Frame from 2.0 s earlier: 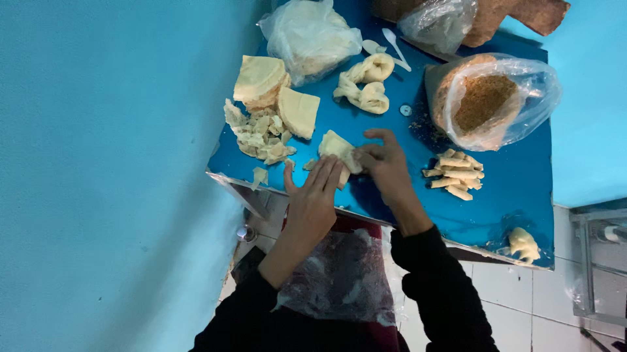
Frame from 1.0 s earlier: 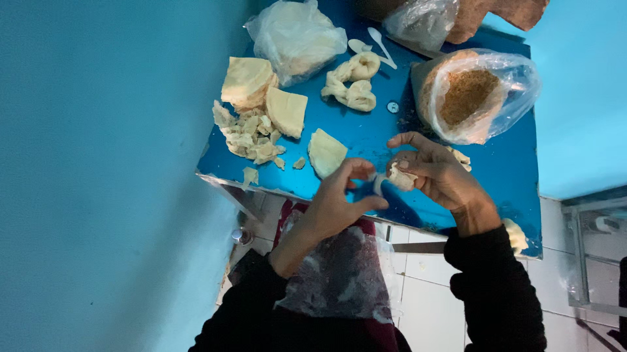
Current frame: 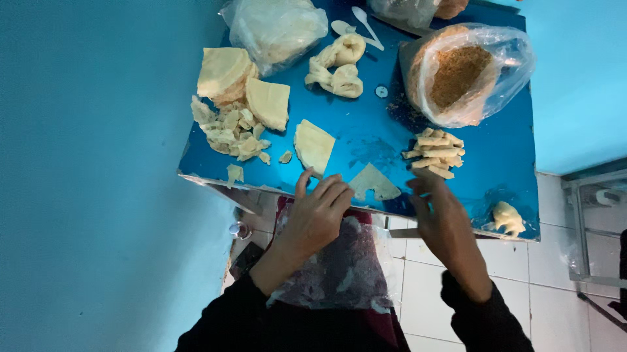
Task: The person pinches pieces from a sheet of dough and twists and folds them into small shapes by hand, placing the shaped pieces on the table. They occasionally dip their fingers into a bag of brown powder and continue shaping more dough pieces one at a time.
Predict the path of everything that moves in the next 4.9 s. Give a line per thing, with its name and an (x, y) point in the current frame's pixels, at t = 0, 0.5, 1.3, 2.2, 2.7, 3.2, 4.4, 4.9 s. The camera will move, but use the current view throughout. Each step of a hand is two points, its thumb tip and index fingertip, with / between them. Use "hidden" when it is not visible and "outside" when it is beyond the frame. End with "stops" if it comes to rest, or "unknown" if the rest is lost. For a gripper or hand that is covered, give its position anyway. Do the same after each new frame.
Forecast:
large dough scrap: (201, 110) (201, 110) (201, 110) (201, 110) (201, 110) (212, 109) (335, 166) hidden
left hand: (344, 202)/(349, 192) (312, 176)/(321, 166) (338, 177)/(342, 176) (367, 206)/(368, 186) (363, 209)/(375, 192) (221, 109)/(211, 111) (325, 170)/(323, 168) (233, 143)/(220, 131)
right hand: (413, 201)/(418, 177) (509, 264)/(498, 228) (470, 217)/(449, 194) (400, 179)/(374, 162) (440, 167)/(413, 156) (421, 166)/(410, 153) (361, 159)/(371, 126) (244, 125)/(218, 86)

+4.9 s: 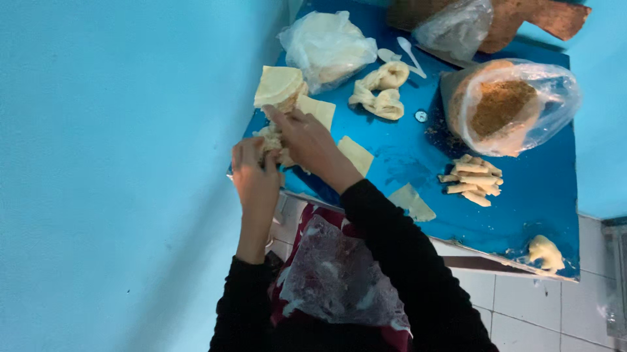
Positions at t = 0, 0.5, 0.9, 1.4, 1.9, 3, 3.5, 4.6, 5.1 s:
small thin dough scrap: hidden hidden hidden hidden (287, 129) (368, 174) (393, 204) (380, 206) (399, 211)
pile of dough scraps: (273, 144) (297, 144) (290, 149) (287, 152) (293, 148) (284, 155) stops
left hand: (271, 153)/(261, 140) (308, 155)/(288, 132) (276, 136)/(278, 138) (272, 131)/(282, 133) (288, 129)/(293, 127) (364, 172)/(368, 164) (385, 195)/(384, 202) (367, 196)/(371, 197) (388, 201)/(387, 199)
right hand: (283, 137)/(266, 99) (310, 130)/(313, 90) (314, 129)/(317, 88) (311, 143)/(310, 95) (311, 147)/(312, 99) (377, 169)/(385, 129) (411, 197)/(421, 167) (380, 173)/(390, 124) (416, 211)/(429, 170)

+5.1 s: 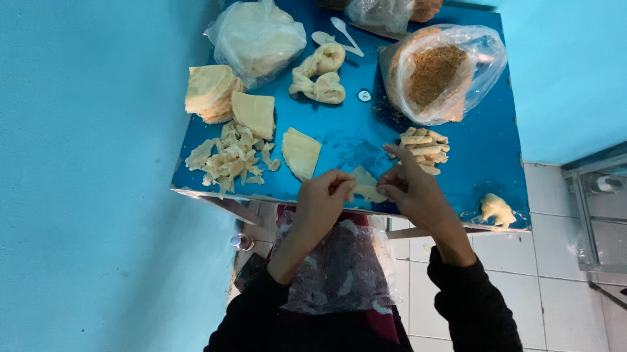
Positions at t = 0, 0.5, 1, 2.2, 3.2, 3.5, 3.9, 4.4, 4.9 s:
left hand: (352, 184)/(351, 181) (343, 193)/(340, 183) (342, 194)/(344, 190) (344, 191)/(340, 190) (351, 194)/(339, 186) (351, 193)/(339, 186) (351, 192)/(339, 188) (351, 191)/(349, 182) (352, 203)/(362, 189)
right hand: (380, 189)/(386, 146) (378, 190)/(377, 145) (378, 195)/(378, 155) (409, 77)/(430, 59) (365, 182)/(375, 162) (366, 193)/(370, 175) (387, 194)/(382, 172) (396, 195)/(392, 165) (379, 193)/(381, 167)

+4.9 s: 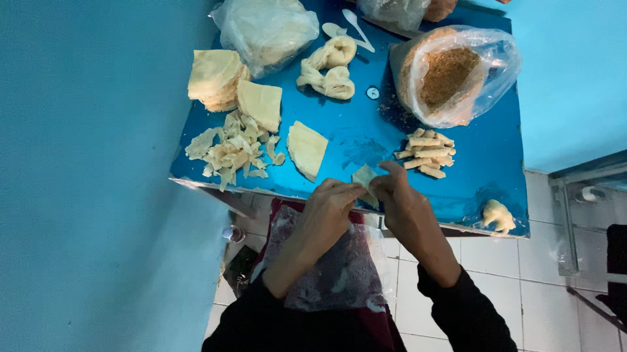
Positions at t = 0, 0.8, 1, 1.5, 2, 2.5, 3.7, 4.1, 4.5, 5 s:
torn thin dough wrapper: (366, 184) (365, 180) (364, 177) (367, 176) (364, 175) (365, 177) (367, 173) (364, 171) (367, 164) (421, 147)
left hand: (352, 202)/(363, 188) (354, 188)/(357, 181) (355, 195)/(355, 191) (357, 175)/(354, 172) (359, 183)/(358, 178) (354, 181)/(356, 174) (354, 185)/(354, 182) (356, 192)/(353, 179) (359, 170)/(342, 130) (324, 158)/(309, 128)
right hand: (380, 193)/(384, 167) (372, 185)/(371, 150) (374, 195)/(376, 165) (375, 178)/(368, 139) (371, 183)/(373, 146) (371, 185)/(377, 157) (372, 183)/(376, 158) (382, 188)/(376, 159) (399, 184)/(385, 141) (405, 154)/(425, 123)

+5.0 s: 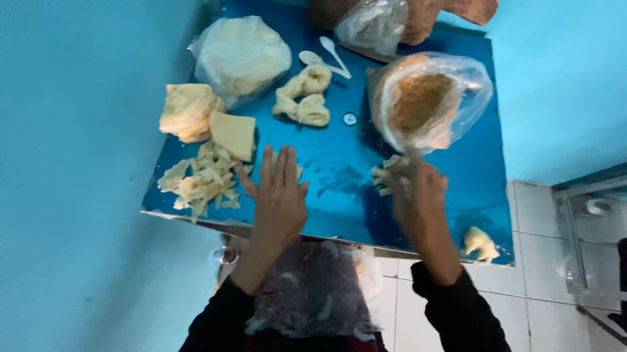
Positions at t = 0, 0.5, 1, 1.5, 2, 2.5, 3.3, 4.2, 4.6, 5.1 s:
thin dough wrapper: hidden hidden hidden (291, 171) (294, 180) (297, 181) (337, 205) (338, 215) stops
left hand: (306, 182)/(291, 153) (301, 182)/(288, 153) (268, 171)/(269, 152) (290, 175)/(275, 152) (299, 181)/(279, 158) (291, 182)/(288, 168) (335, 216)/(332, 213) (314, 230)/(323, 222) (319, 240)/(324, 230) (328, 241)/(338, 226)
right hand: (387, 178)/(404, 147) (423, 185)/(425, 152) (352, 193)/(365, 160) (311, 175)/(319, 155) (310, 181)/(318, 157) (317, 173)/(327, 149) (362, 223)/(360, 191) (427, 254)/(412, 228) (481, 295)/(472, 251) (378, 229)/(348, 202)

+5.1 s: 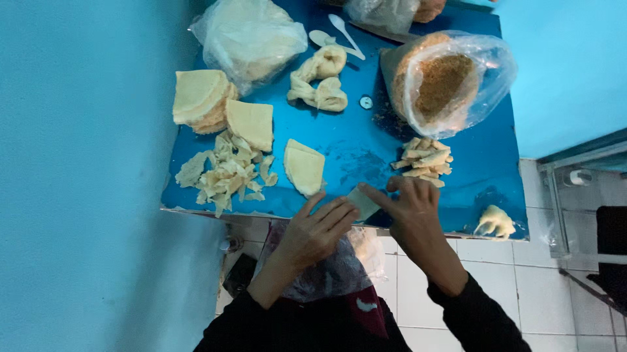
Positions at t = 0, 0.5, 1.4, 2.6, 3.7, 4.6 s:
left hand: (344, 226)/(354, 211) (346, 225)/(355, 212) (339, 218)/(345, 207) (341, 208)/(335, 207) (350, 213)/(357, 204) (355, 194)/(352, 193)
right hand: (393, 211)/(364, 187) (389, 221)/(367, 199) (421, 103)/(432, 70) (379, 213)/(379, 191) (372, 222)/(367, 184) (371, 200)/(365, 158)

